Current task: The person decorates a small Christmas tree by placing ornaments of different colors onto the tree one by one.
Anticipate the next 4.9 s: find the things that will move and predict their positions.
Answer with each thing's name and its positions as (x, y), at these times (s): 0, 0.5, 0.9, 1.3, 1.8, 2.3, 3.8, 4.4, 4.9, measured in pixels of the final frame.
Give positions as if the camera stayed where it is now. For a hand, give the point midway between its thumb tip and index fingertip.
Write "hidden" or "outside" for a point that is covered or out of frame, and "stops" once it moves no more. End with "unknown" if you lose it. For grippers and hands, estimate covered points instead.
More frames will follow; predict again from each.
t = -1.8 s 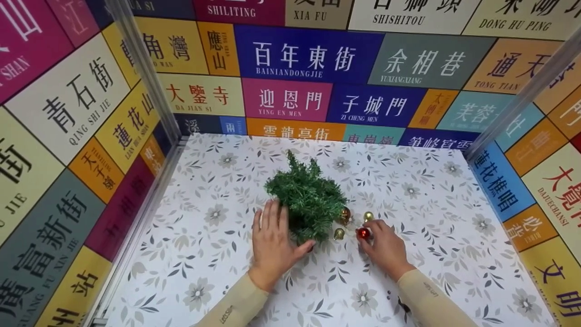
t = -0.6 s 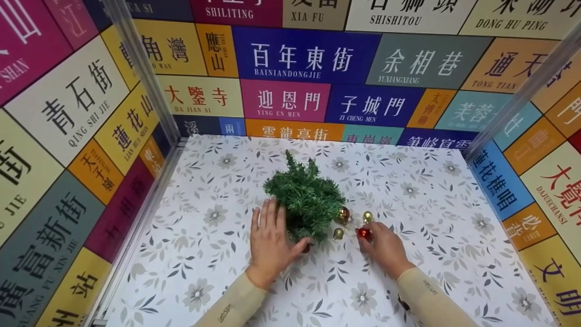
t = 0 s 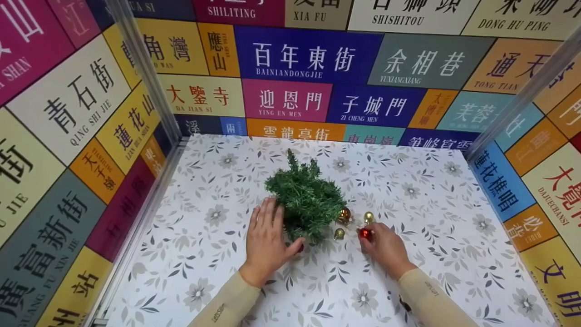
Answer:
shiny red ball ornament: (365, 233) (365, 233) (366, 233) (366, 233) (366, 233) (365, 234) (355, 233) (339, 241) (325, 246)
left hand: (298, 217) (294, 216) (290, 216) (289, 216) (289, 214) (290, 215) (291, 218) (293, 224) (311, 243)
right hand: (367, 231) (367, 231) (368, 231) (368, 231) (367, 231) (368, 231) (360, 229) (345, 237) (331, 242)

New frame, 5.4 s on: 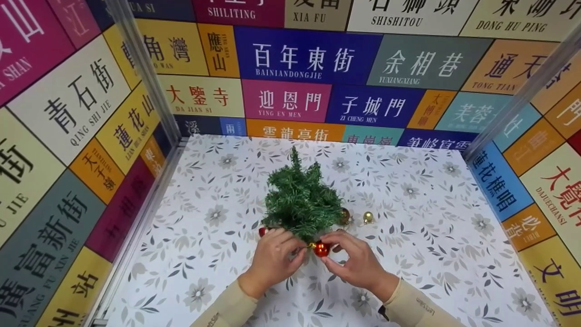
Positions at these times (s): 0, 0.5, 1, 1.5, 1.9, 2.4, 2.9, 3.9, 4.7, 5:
shiny red ball ornament: (321, 249) (320, 251) (313, 257) (305, 263) (308, 258) (305, 244) (303, 239) (305, 246) stops
left hand: (311, 243) (309, 242) (313, 242) (314, 242) (310, 240) (303, 229) (302, 223) (303, 227) (298, 215) (295, 212)
right hand: (328, 245) (325, 246) (322, 248) (317, 247) (320, 242) (319, 232) (319, 230) (318, 232) (327, 239) (335, 244)

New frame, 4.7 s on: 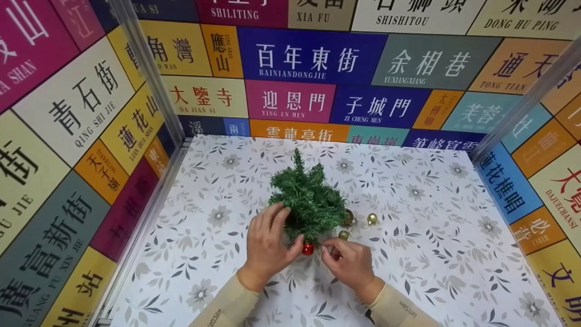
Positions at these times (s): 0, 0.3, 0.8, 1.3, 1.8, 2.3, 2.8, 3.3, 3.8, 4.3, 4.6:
shiny red ball ornament: (308, 248) (308, 248) (308, 248) (308, 248) (308, 248) (308, 248) (308, 248) (305, 248) (298, 249) (291, 247) (289, 246)
left hand: (300, 217) (298, 214) (300, 218) (299, 216) (296, 215) (297, 216) (299, 217) (297, 216) (291, 215) (288, 212) (286, 211)
right hand: (330, 242) (338, 246) (349, 243) (363, 236) (348, 230) stops

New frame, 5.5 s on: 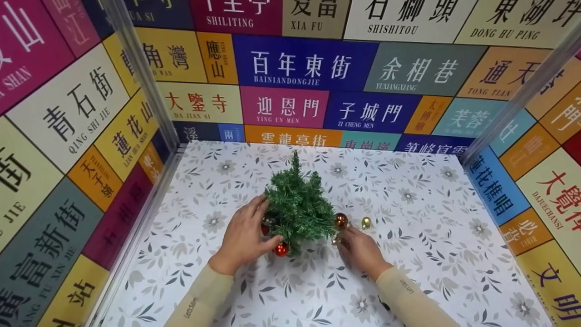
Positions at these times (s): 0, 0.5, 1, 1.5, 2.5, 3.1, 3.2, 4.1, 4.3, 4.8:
small gold ball ornament: (336, 240) (337, 240) (345, 240) (355, 242) (332, 249) (322, 253) (321, 254) hidden hidden (313, 251)
left hand: (281, 213) (282, 214) (283, 214) (284, 215) (313, 239) (316, 249) (314, 247) (316, 244) stops
right hand: (343, 237) (344, 236) (351, 236) (359, 238) (338, 245) (328, 249) (327, 250) (318, 249) (317, 248) (324, 244)

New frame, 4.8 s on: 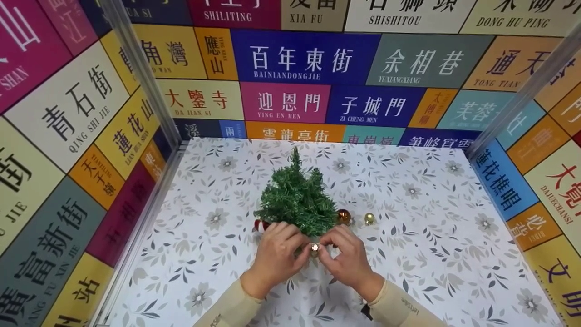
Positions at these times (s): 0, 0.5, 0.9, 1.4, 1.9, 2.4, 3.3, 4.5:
left hand: (315, 238) (309, 231) (307, 225) (309, 225) (307, 224) (306, 228) (303, 219) (298, 217)
right hand: (325, 241) (325, 234) (325, 229) (324, 227) (324, 226) (323, 230) (332, 230) (352, 235)

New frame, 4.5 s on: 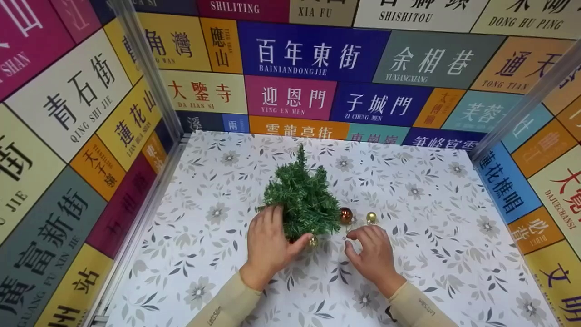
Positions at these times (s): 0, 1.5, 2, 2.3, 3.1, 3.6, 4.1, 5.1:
shiny red ball ornament: (290, 241) (290, 241) (290, 241) (290, 241) (290, 241) (290, 241) (286, 238) (273, 235)
small gold ball ornament: (312, 243) (312, 243) (312, 243) (312, 243) (312, 243) (312, 243) (305, 241) (292, 243)
right hand: (354, 234) (358, 232) (361, 231) (362, 226) (377, 213) stops

